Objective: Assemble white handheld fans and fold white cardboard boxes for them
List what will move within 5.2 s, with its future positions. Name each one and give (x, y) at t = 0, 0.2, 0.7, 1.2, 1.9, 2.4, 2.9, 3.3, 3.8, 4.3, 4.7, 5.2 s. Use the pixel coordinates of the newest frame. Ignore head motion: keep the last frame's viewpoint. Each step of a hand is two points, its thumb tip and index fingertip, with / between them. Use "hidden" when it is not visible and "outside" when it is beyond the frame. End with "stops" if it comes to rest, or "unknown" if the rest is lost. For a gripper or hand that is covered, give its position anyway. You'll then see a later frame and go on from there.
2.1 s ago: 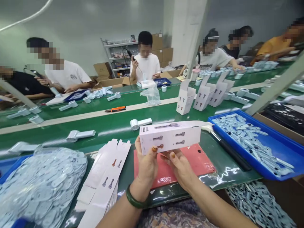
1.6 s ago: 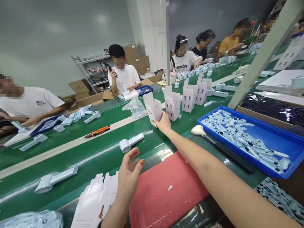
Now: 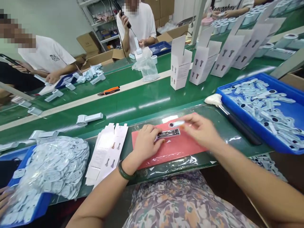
white handheld fan: (164, 134) (165, 135) (167, 138) (169, 144) (153, 93) (155, 91) stops
white handheld fan: (89, 118) (89, 118) (89, 118) (89, 118) (89, 118) (99, 117) (108, 115) (162, 143) (156, 144) (161, 148) (161, 152) (160, 145)
fan handle cover with black button: (177, 124) (165, 133) (169, 138) (171, 143) (156, 92) stops
fan handle cover with black button: hidden hidden hidden hidden hidden hidden (218, 98) (181, 132) (160, 142) (162, 147) (163, 151) (162, 144)
left hand: (163, 139)/(163, 133) (165, 138)/(164, 132) (165, 141)/(165, 140) (165, 147)/(167, 142) (144, 93)/(146, 95) unknown
right hand: (183, 121)/(181, 119) (168, 134)/(164, 133) (169, 139)/(164, 134) (170, 145)/(163, 139) (230, 97)/(223, 94) (235, 91)/(230, 92) (216, 102)/(211, 99) (182, 137)/(179, 132) (166, 142)/(164, 143) (165, 147)/(161, 140) (165, 154)/(159, 146) (173, 145)/(168, 130)

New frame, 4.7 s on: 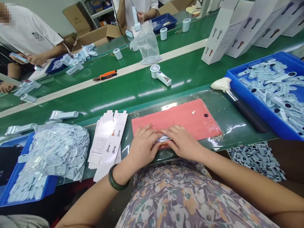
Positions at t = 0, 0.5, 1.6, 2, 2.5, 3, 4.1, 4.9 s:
white handheld fan: (161, 140) (158, 133) (162, 73) stops
white handheld fan: (64, 115) (64, 115) (71, 100) (157, 122) (159, 125) (160, 133) (152, 116) (135, 80)
fan handle cover with black button: (162, 138) (159, 133) (164, 74) stops
fan handle cover with black button: hidden hidden (180, 120) (179, 113) (163, 125) (163, 132) (153, 117) (136, 82)
left hand: (159, 143)/(163, 138) (147, 131)/(155, 129) (69, 102)/(74, 106) (151, 126)/(149, 116) (159, 125)/(161, 125) (158, 136)/(163, 132) (141, 112)/(146, 112) unknown
right hand: (165, 141)/(158, 134) (173, 133)/(168, 117) (181, 118)/(177, 121) (180, 116)/(177, 116) (165, 124)/(165, 126) (165, 136)/(159, 129) (172, 131)/(169, 120) unknown

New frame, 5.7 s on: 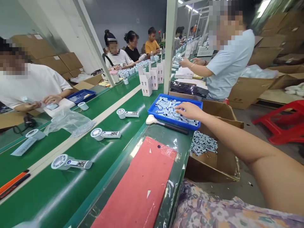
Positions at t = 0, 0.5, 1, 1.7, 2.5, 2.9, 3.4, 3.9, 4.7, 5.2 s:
white handheld fan: hidden (148, 195) outside (141, 226) outside outside outside outside outside (143, 222)
fan handle cover with black button: hidden (174, 114) (135, 201) (145, 204) (138, 209) (132, 203) (133, 200) (129, 201) (131, 202) (140, 206)
right hand: (175, 110)/(174, 110) (175, 116)/(172, 115) (136, 197)/(135, 199) (148, 206)/(135, 204) (138, 202)/(132, 201) (136, 199)/(132, 201) (135, 195)/(134, 201) (132, 193)/(131, 199) (132, 199)/(131, 201) (146, 210)/(133, 205)

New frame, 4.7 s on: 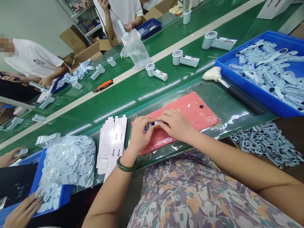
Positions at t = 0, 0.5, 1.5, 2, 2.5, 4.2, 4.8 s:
white handheld fan: (152, 126) (160, 131) (160, 131) (160, 129) (160, 112) (134, 77) (137, 76)
fan handle cover with black button: (156, 124) (161, 128) (161, 129) (162, 127) (161, 111) (136, 79) (138, 77)
black-handled mallet with white wrapped head: (233, 91) (233, 91) (233, 91) (233, 91) (228, 87) (222, 90) (227, 91)
left hand: (154, 126)/(155, 124) (159, 136)/(158, 132) (156, 134)/(160, 130) (156, 132)/(159, 128) (152, 118)/(154, 113) (133, 83)/(140, 81) unknown
right hand: (157, 123)/(156, 124) (163, 134)/(156, 126) (163, 133)/(157, 127) (162, 132)/(156, 127) (227, 94)/(231, 86) (233, 80)/(227, 78) unknown

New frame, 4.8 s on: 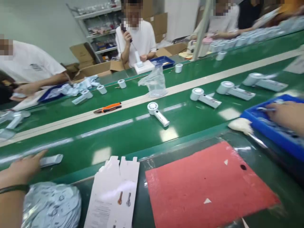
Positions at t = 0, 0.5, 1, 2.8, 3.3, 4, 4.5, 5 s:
white handheld fan: hidden (82, 143) (188, 194) (141, 125) (148, 119) stops
white handheld fan: outside outside outside outside (47, 203) (162, 172) (185, 197) (190, 211)
fan handle cover with black button: hidden (211, 141) (185, 177) (143, 127) (150, 121) stops
fan handle cover with black button: hidden hidden hidden hidden hidden (201, 153) (206, 154) (192, 199)

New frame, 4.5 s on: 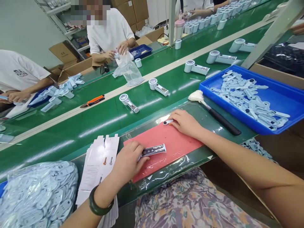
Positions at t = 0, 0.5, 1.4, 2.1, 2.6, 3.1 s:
white handheld fan: (151, 151) (142, 150) (150, 153) (130, 108) (126, 103) (126, 103)
fan handle cover with black button: (168, 122) (148, 146) (152, 151) (132, 109) (128, 104) (128, 104)
flat white box blank: (102, 168) (102, 168) (102, 168) (102, 168) (102, 168) (104, 176)
left hand: (144, 155)/(144, 151) (149, 153)/(145, 142) (149, 158)/(152, 154) (123, 109)/(129, 109) (112, 156)/(101, 139) (118, 182)/(103, 166)
right hand: (171, 122)/(167, 122) (154, 145)/(153, 145) (155, 154)/(147, 151) (163, 140)/(157, 133) (152, 140)/(145, 138) (121, 142)/(121, 134)

